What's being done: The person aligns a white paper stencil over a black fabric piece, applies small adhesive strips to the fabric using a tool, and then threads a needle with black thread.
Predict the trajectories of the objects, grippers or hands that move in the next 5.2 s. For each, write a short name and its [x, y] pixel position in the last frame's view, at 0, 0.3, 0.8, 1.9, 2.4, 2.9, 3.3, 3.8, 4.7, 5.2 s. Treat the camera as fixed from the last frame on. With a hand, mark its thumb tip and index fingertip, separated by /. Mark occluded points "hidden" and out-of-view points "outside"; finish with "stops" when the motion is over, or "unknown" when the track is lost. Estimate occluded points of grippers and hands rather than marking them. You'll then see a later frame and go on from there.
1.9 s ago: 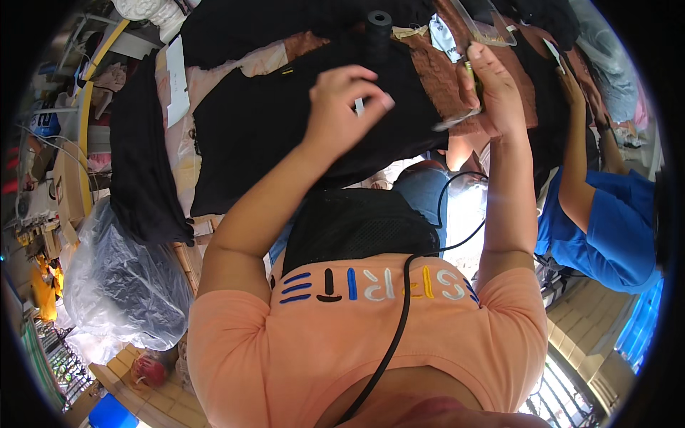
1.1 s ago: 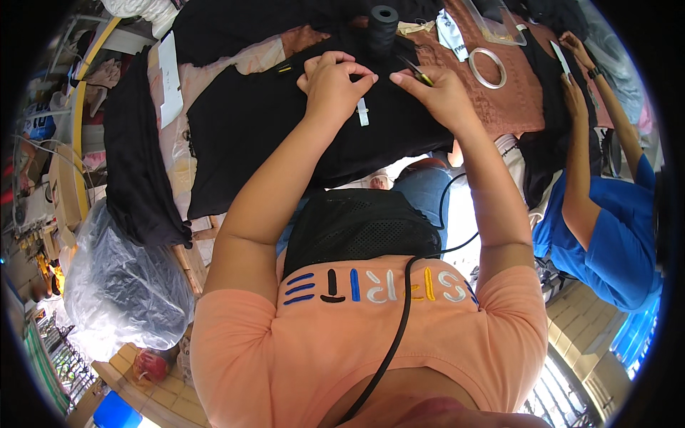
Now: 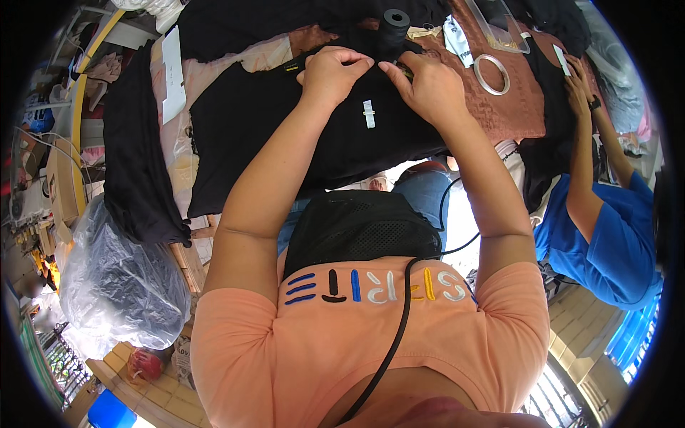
black thread spool: [393, 33] [393, 33] [393, 30] outside outside hidden hidden hidden hidden hidden
yellow-handled thread snips: [402, 70] [394, 66] [407, 57] hidden hidden [461, 14] hidden hidden hidden hidden
left hand: [370, 65]/[360, 63] [369, 65]/[365, 64] [353, 70]/[349, 66] [346, 89]/[342, 86] [346, 90]/[344, 86] [349, 86]/[346, 81] [387, 81]/[383, 72] [365, 130]/[363, 120] [399, 134]/[396, 123] [395, 131]/[392, 121]
right hand: [385, 70]/[407, 71] [386, 70]/[403, 68] [387, 64]/[402, 40] outside outside [466, 1]/[471, 0] [443, 53]/[434, 39] [429, 173]/[413, 181] [409, 140]/[404, 137] [406, 137]/[401, 133]

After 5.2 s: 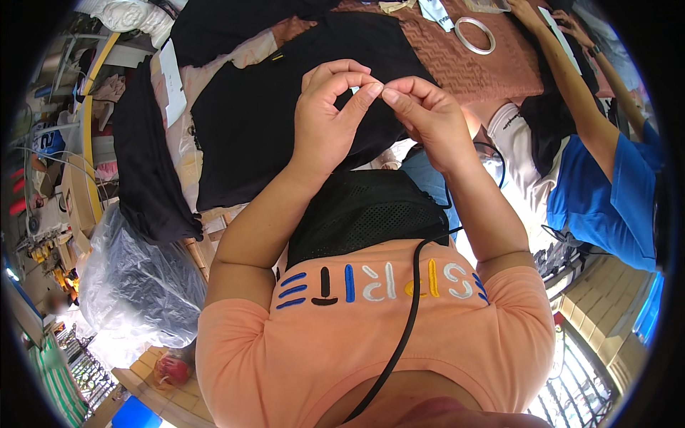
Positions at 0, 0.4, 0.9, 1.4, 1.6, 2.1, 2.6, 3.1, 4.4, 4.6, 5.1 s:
left hand: [375, 92]/[371, 84] [379, 47]/[378, 36] outside outside outside outside [317, 58]/[313, 54] [335, 80]/[330, 72] [370, 120]/[372, 108] [379, 128]/[379, 115] [385, 133]/[383, 122]
right hand: [385, 95]/[382, 94] [432, 59]/[434, 60] [441, 60]/[443, 60] [439, 65]/[440, 63] [438, 64]/[439, 61] [436, 63]/[440, 61] [443, 53]/[444, 53] [450, 65]/[448, 64] [387, 123]/[395, 113] [393, 122]/[397, 115] [387, 133]/[394, 125]

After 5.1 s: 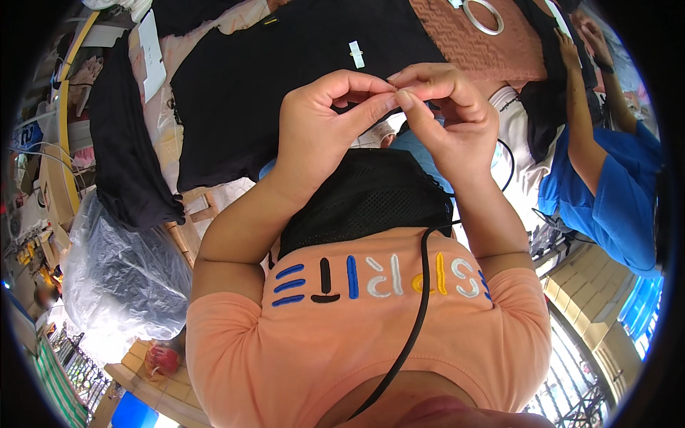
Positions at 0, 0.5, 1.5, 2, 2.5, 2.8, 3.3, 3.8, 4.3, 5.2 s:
sewing needle: hidden hidden [400, 92] [399, 92] [398, 93] [397, 92] [402, 104] [407, 116] [413, 115] hidden
black thread strand: hidden hidden [396, 90] [394, 89] [394, 90] [394, 90] [398, 88] [402, 87] [407, 85] outside
left hand: [396, 105]/[393, 93] [393, 104]/[391, 93] [396, 105]/[393, 91] [392, 106]/[390, 95] [389, 107]/[388, 95] [391, 107]/[389, 94] [388, 106]/[386, 96] [396, 103]/[402, 80] [390, 90]/[393, 81] [364, 3]/[369, 0]
right hand: [398, 105]/[407, 97] [397, 108]/[410, 103] [400, 109]/[414, 103] [399, 108]/[412, 103] [398, 110]/[411, 105] [399, 109]/[410, 103] [396, 107]/[405, 98] [411, 92]/[402, 90] [413, 95]/[404, 89] [430, 5]/outside

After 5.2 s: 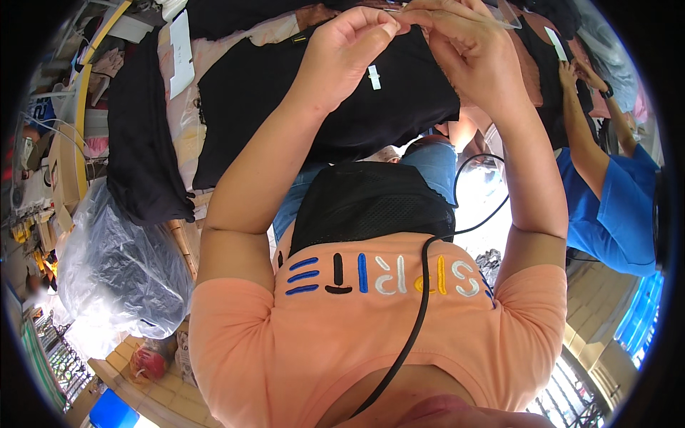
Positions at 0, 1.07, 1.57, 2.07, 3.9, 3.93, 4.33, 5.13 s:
left hand: [388, 31]/[392, 29] [351, 30]/[370, 33] [290, 21]/[309, 23] [234, 30]/[255, 27] [351, 61]/[360, 70] [344, 54]/[355, 64] [149, 70]/[163, 56] [131, 84]/[133, 69]
right hand: [442, 36]/[412, 16] outside unknown

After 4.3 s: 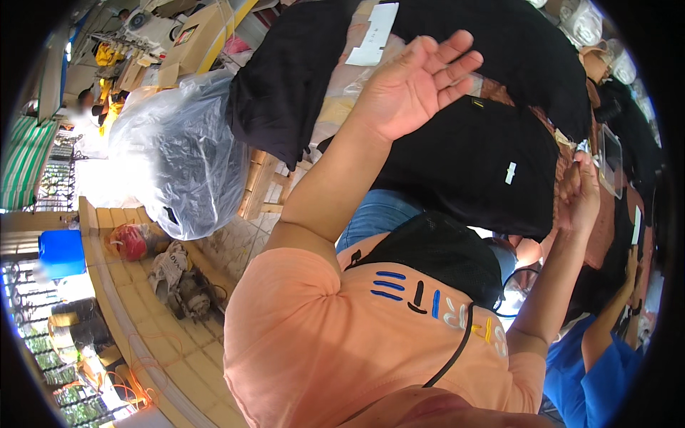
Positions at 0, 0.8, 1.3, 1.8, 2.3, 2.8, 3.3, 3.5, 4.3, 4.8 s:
left hand: [412, 41]/[434, 46] [365, 28]/[373, 19] [506, 110]/[507, 104] [538, 166]/[541, 160] [533, 169]/[535, 146] [531, 169]/[534, 154] [532, 171]/[535, 148] [534, 176]/[539, 148] [533, 167]/[537, 154] [543, 174]/[545, 139]
right hand: [588, 160]/[576, 155] [581, 173]/[567, 166] [568, 171]/[554, 166] [547, 180]/[533, 176] [542, 184]/[528, 181] [542, 185]/[528, 181] [545, 187]/[530, 182] [549, 186]/[534, 180] [553, 185]/[538, 177] [541, 177]/[526, 178]

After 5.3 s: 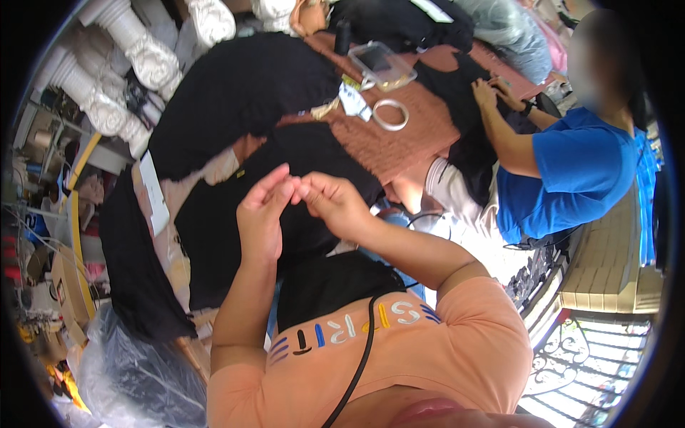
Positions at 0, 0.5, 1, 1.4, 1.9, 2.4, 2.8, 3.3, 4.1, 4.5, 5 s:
left hand: [285, 187]/[281, 171] [268, 189]/[271, 183] [274, 186]/[278, 182] [268, 184]/[274, 182] [268, 181]/[275, 176] [275, 178]/[282, 170] [282, 179]/[288, 173] [277, 177]/[288, 172] [286, 188]/[295, 187] [274, 192]/[282, 191] [246, 173]/[255, 169]
right hand: [298, 190]/[296, 206] [284, 200]/[284, 203] [294, 198]/[294, 196] [292, 197]/[291, 195] [295, 193]/[296, 195] [304, 190]/[302, 195] [311, 182]/[303, 189] [315, 171]/[307, 185] [326, 172]/[308, 162] [329, 162]/[318, 159] [342, 134]/[333, 143]

